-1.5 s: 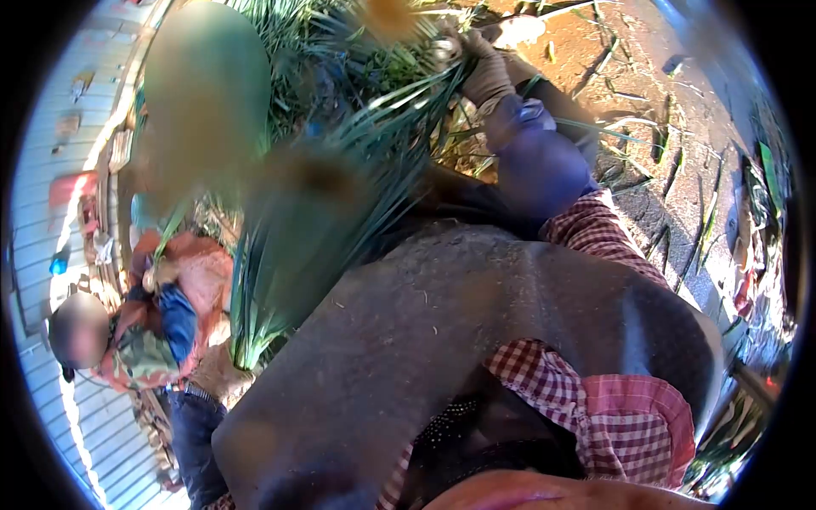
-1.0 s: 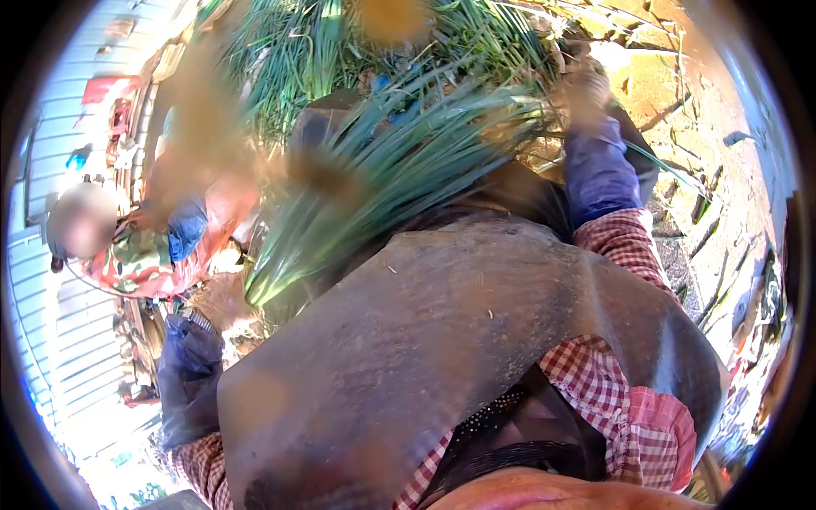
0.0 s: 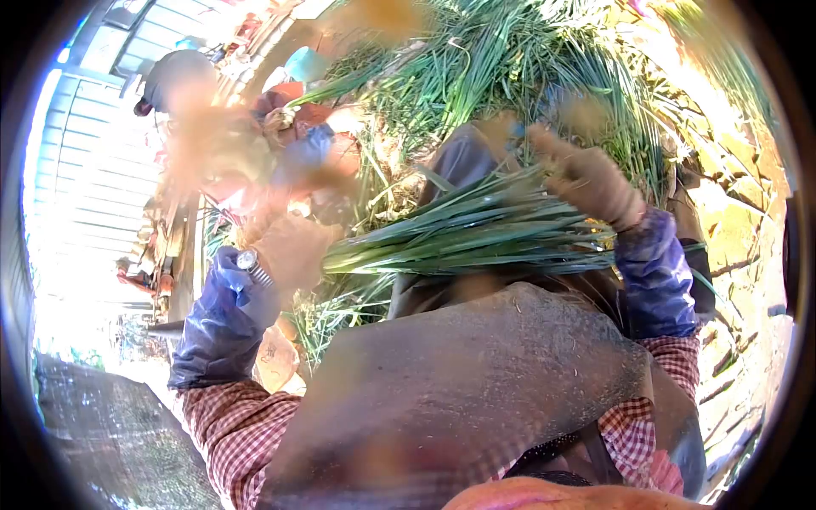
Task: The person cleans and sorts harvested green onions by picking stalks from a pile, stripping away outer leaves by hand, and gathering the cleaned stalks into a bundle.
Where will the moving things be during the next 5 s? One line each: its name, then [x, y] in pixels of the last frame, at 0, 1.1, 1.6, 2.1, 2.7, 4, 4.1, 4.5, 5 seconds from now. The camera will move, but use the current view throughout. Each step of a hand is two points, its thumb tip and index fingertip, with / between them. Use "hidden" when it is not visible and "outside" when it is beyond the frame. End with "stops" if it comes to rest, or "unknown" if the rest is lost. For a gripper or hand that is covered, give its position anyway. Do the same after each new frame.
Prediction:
large bundle of green onions: [446, 236] [484, 229] [476, 227] [478, 227] [444, 92] [681, 130] [666, 134] [640, 173] [647, 179]
left hand: [313, 258]/[324, 242] [319, 256]/[329, 232] [308, 249]/[320, 226] [312, 244]/[323, 218] [314, 201]/[318, 185] [671, 203]/[679, 210] [674, 214]/[681, 219] [620, 144]/[616, 140] [536, 127]/[534, 125]
right hand: [557, 160]/[543, 143] [569, 179]/[564, 170] [596, 151]/[589, 129] [602, 149]/[598, 134] [710, 187]/[712, 176] [668, 245]/[669, 232] [661, 256]/[664, 228] [653, 265]/[667, 221] [693, 265]/[701, 230]

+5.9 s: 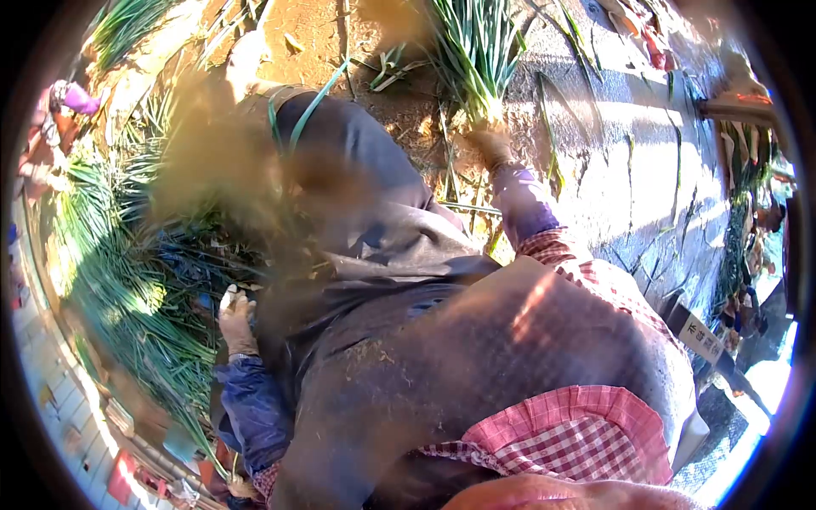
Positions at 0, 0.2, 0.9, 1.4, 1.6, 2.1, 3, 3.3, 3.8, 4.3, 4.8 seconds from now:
large bundle of green onions: [478, 45] [491, 48] [427, 25] stops
small bunch of green onions: hidden hidden hidden [155, 268] [153, 273] [151, 269] [159, 289] [164, 286] [163, 291] [166, 281] [158, 300]
left hand: [240, 296]/[234, 286] [257, 287]/[253, 274] [296, 309]/[281, 289] [239, 324]/[229, 304] [227, 318]/[225, 300] [214, 301]/[211, 292] [234, 283]/[230, 272] [234, 287]/[230, 274] [231, 286]/[225, 275] [249, 280]/[243, 273] [223, 288]/[231, 273]
right hand: [471, 136]/[477, 124] [484, 134]/[492, 120] [238, 96]/[226, 74] [280, 287]/[271, 272] [209, 257]/[201, 241] [195, 230]/[193, 226] [171, 236]/[175, 233] [205, 240]/[207, 239] [257, 261]/[256, 251] [201, 268]/[210, 269] [201, 282]/[205, 276]

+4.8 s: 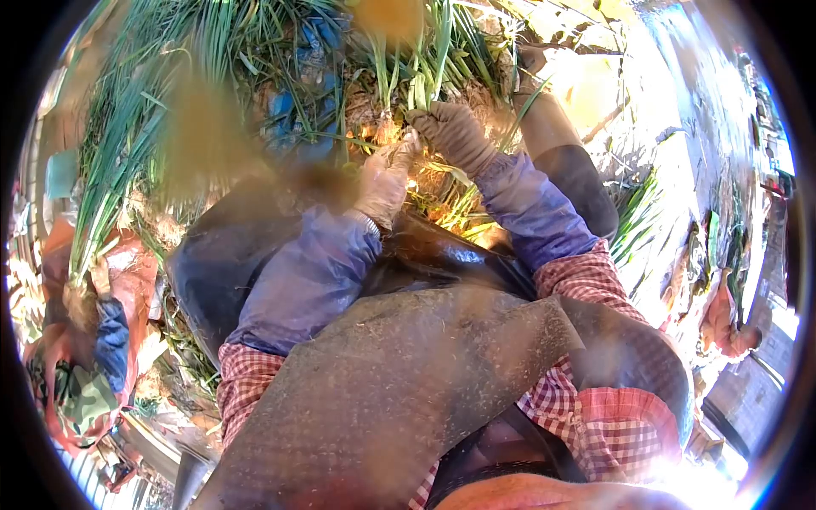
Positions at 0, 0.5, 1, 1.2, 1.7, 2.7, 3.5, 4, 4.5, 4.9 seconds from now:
small bunch of green onions: [431, 76] [427, 87] [423, 87] [419, 85] [424, 81] [389, 89] [402, 96] [389, 98] [379, 99] [376, 96]
left hand: [401, 145]/[414, 146] [392, 146]/[404, 141] [384, 136]/[403, 139] [398, 151]/[409, 160] [426, 170]/[437, 174] [402, 153]/[404, 147] [406, 158]/[420, 152] [402, 160]/[409, 156] [405, 159]/[396, 153] [393, 153]/[398, 154]
right hand: [412, 118]/[411, 117] [409, 169]/[406, 164] [459, 151]/[448, 129] [412, 163]/[408, 158] [391, 117]/[396, 112] [423, 76]/[413, 83] [408, 137]/[408, 141] [430, 154]/[427, 139] [406, 113]/[419, 112] [450, 101]/[446, 100]

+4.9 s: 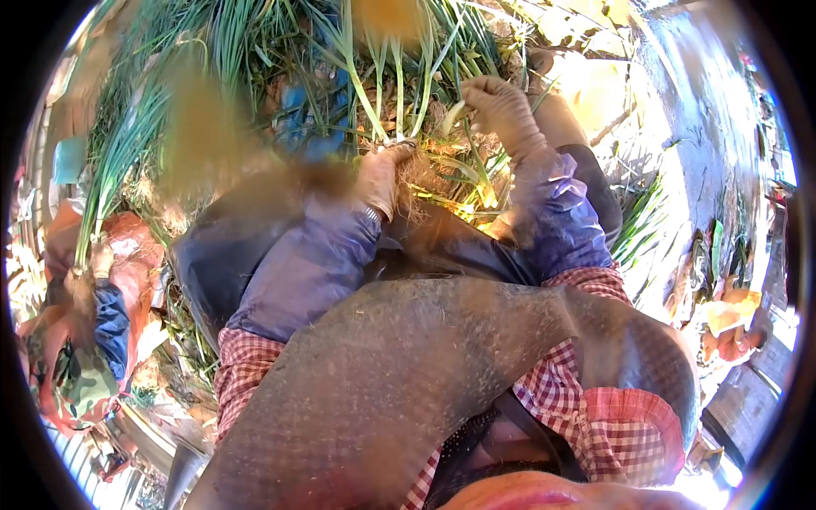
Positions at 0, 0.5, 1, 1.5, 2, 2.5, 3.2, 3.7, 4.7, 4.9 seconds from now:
small bunch of green onions: [391, 87] [379, 74] [354, 76] [358, 81] [369, 90] [366, 94] [349, 77] [346, 90] [351, 77] [355, 81]
clump of green onions with roots: [469, 51] [469, 51] [479, 56] [465, 65] [439, 70] [440, 84] [448, 37] [445, 87] [445, 49] [448, 61]
left hand: [404, 147]/[409, 147] [403, 136]/[409, 126] [403, 135]/[403, 121] [414, 140]/[422, 130] [419, 152]/[428, 140] [403, 155]/[408, 146] [398, 153]/[396, 137] [375, 148]/[381, 138] [388, 141]/[391, 135] [385, 139]/[396, 136]
right hand: [462, 96]/[458, 96] [429, 90]/[423, 87] [491, 96]/[491, 90] [468, 104]/[460, 103] [438, 118]/[427, 106] [424, 171]/[414, 161] [426, 91]/[427, 98] [416, 162]/[409, 156] [439, 113]/[442, 113] [427, 128]/[426, 125]

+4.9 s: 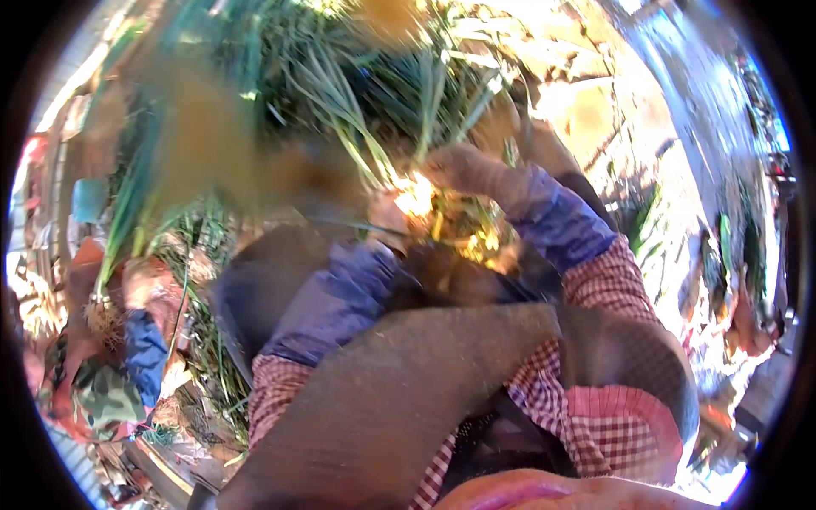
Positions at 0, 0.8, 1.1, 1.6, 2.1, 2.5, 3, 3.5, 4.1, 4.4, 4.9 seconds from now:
small bunch of green onions: [363, 138] [394, 148] [382, 143] [384, 148] [394, 141] [404, 141] [394, 144] [402, 147] [401, 147] [388, 142] [377, 139]
clump of green onions with roots: [440, 115] [428, 133] [426, 126] [433, 129] [434, 126] [435, 131] hidden hidden hidden hidden hidden
left hand: [394, 188]/[404, 185] [422, 199]/[431, 192] [408, 182]/[422, 179] [401, 179]/[420, 171] [405, 181]/[424, 176] [429, 192]/[435, 185] [427, 211]/[431, 199] [429, 204]/[433, 196] [431, 195]/[435, 189] [432, 198]/[431, 194] [419, 195]/[418, 182]
right hand: [429, 175]/[429, 173] [432, 154]/[430, 159] [432, 158]/[431, 157] [440, 158]/[436, 155] [447, 178]/[443, 193] [434, 180]/[445, 176] [459, 147]/[449, 148] [427, 187]/[424, 184] [430, 183]/[425, 185] [423, 194]/[425, 195] [408, 150]/[409, 152]

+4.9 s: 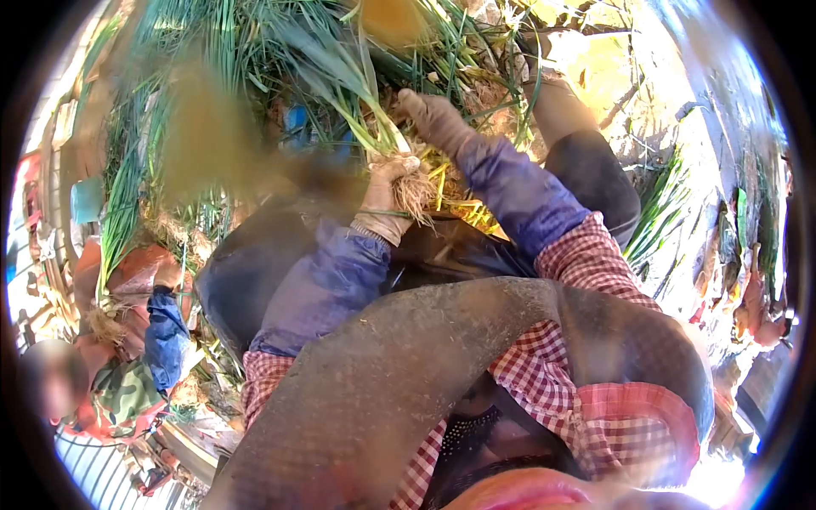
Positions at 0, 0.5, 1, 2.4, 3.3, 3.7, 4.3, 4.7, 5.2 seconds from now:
small bunch of green onions: [357, 102] [301, 116] [317, 117] [317, 120] [335, 124] [318, 121] [307, 119] [311, 114] [331, 116]
clump of untrimmed green onions: hidden [424, 65] [417, 69] [415, 57] [391, 81] [413, 83] [395, 73] [432, 34] [462, 58]
left hand: [410, 161]/[409, 146] [364, 160]/[368, 144] [387, 166]/[388, 151] [391, 167]/[398, 147] [412, 178]/[418, 161] [384, 173]/[385, 161] [376, 171]/[379, 152] [377, 170]/[382, 147] [395, 172]/[398, 151]
right hand: [398, 109]/[400, 110] [440, 194]/[433, 184] [439, 111]/[451, 107] [457, 86]/[462, 91] [411, 127]/[409, 137] [417, 152]/[423, 150] [397, 133]/[429, 94] [451, 59]/[444, 21] [485, 85]/[501, 63]

